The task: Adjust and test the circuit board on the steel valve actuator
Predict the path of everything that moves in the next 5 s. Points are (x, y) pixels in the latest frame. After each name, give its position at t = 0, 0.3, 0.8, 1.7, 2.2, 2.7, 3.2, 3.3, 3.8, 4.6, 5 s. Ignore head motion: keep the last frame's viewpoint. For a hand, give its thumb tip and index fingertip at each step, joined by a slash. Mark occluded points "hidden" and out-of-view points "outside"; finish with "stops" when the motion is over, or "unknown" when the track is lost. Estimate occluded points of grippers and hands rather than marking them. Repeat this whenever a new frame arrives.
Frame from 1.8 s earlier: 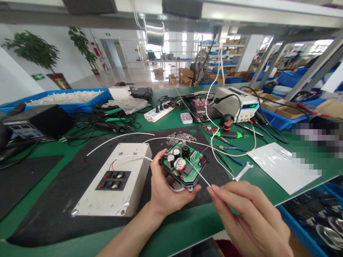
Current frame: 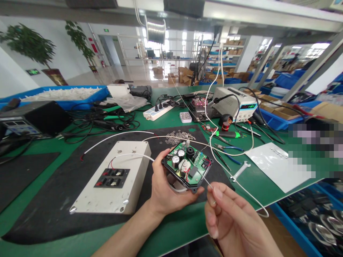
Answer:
steel valve actuator with green circuit board: (186, 166) (186, 167) (187, 167) (188, 167) (190, 172) (190, 174) (190, 171) (191, 173) (193, 174) (196, 174) (197, 174)
thin silver hex key: (203, 177) (208, 184) (209, 184) (209, 184) (209, 184) (209, 184) (209, 184) (209, 184) (211, 185) (209, 181) (207, 178)
left hand: (200, 188)/(167, 151) (201, 189)/(167, 151) (203, 189)/(168, 151) (183, 154)/(186, 147) (190, 150)/(193, 156) (191, 150)/(187, 161) (190, 147)/(191, 156) (188, 145)/(191, 154) (194, 151)/(200, 151) (187, 154)/(194, 150) (185, 159)/(193, 154)
right hand: (215, 188)/(207, 192) (223, 188)/(213, 181) (191, 204)/(216, 160) (185, 184)/(209, 156) (185, 185)/(209, 157) (186, 185)/(208, 157) (185, 191)/(209, 156) (188, 199)/(214, 157) (217, 202)/(222, 198) (219, 198)/(220, 196) (220, 201)/(217, 200)

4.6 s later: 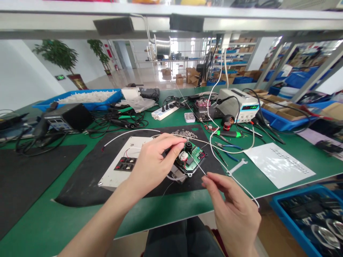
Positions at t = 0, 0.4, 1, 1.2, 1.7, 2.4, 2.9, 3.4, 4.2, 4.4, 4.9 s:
steel valve actuator with green circuit board: (189, 160) (190, 160) (190, 161) (192, 161) (193, 161) (195, 163) (197, 163) (199, 163) (197, 162) (193, 160) (184, 157)
thin silver hex key: (199, 166) (198, 164) (199, 165) (200, 166) (202, 169) (205, 171) (207, 172) (208, 173) (203, 172) (204, 173) (207, 157)
left hand: (183, 145)/(189, 143) (181, 148)/(187, 145) (180, 150)/(186, 148) (181, 152)/(188, 150) (182, 154)/(189, 151) (185, 156)/(190, 152) (188, 159)/(193, 155) (190, 161)/(196, 159) (184, 158)/(190, 155) (182, 154)/(188, 151) (170, 142)/(174, 139)
right hand: (207, 180)/(207, 177) (208, 183)/(203, 179) (207, 181)/(203, 180) (209, 182)/(208, 178) (212, 183)/(211, 189) (211, 184)/(214, 184) (218, 189)/(215, 181) (215, 181)/(212, 185) (209, 180)/(207, 182) (211, 189)/(208, 187) (214, 162)/(215, 164)

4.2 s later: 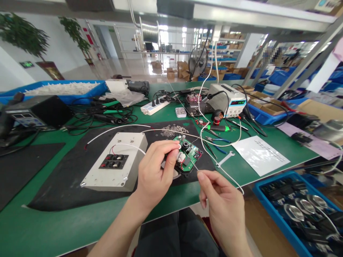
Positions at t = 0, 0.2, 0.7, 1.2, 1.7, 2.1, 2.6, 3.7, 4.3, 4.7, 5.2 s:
steel valve actuator with green circuit board: (187, 156) (184, 154) (174, 151) (181, 159) (164, 162) (167, 156) (175, 142) (176, 142) stops
thin silver hex key: (193, 165) (194, 166) (198, 151) hidden hidden hidden hidden hidden hidden hidden hidden
left hand: (175, 152)/(180, 149) (172, 148)/(178, 145) (159, 137)/(164, 134) (184, 175)/(174, 143) (173, 165)/(150, 140) (143, 144)/(137, 128) (116, 139)/(120, 140) (118, 140)/(117, 142) stops
right hand: (199, 173)/(197, 175) (201, 181)/(198, 180) (204, 156)/(205, 158) (186, 174)/(188, 140) (172, 167)/(183, 151) (164, 153)/(172, 131) (176, 125)/(173, 128) (176, 124)/(177, 128) (179, 123)/(174, 128) stops

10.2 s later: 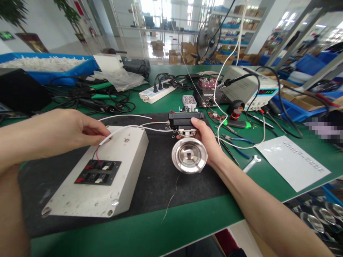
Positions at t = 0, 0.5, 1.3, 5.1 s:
white sheet of round stickers: (292, 163) (292, 163) (292, 163) outside
right hand: (192, 118)/(189, 122) (192, 118)/(188, 122) (192, 122)/(191, 123) outside

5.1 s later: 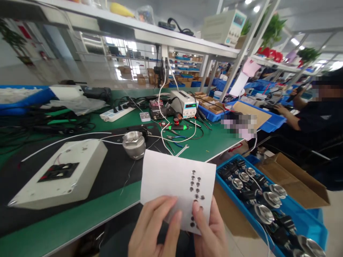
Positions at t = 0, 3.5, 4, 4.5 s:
white sheet of round stickers: (178, 187) (207, 145) stops
black tweezers: hidden (192, 148) (203, 172) (180, 207)
right hand: (195, 205)/(194, 190) (193, 143)/(196, 143) (193, 176)/(197, 170) (173, 210)/(177, 203)

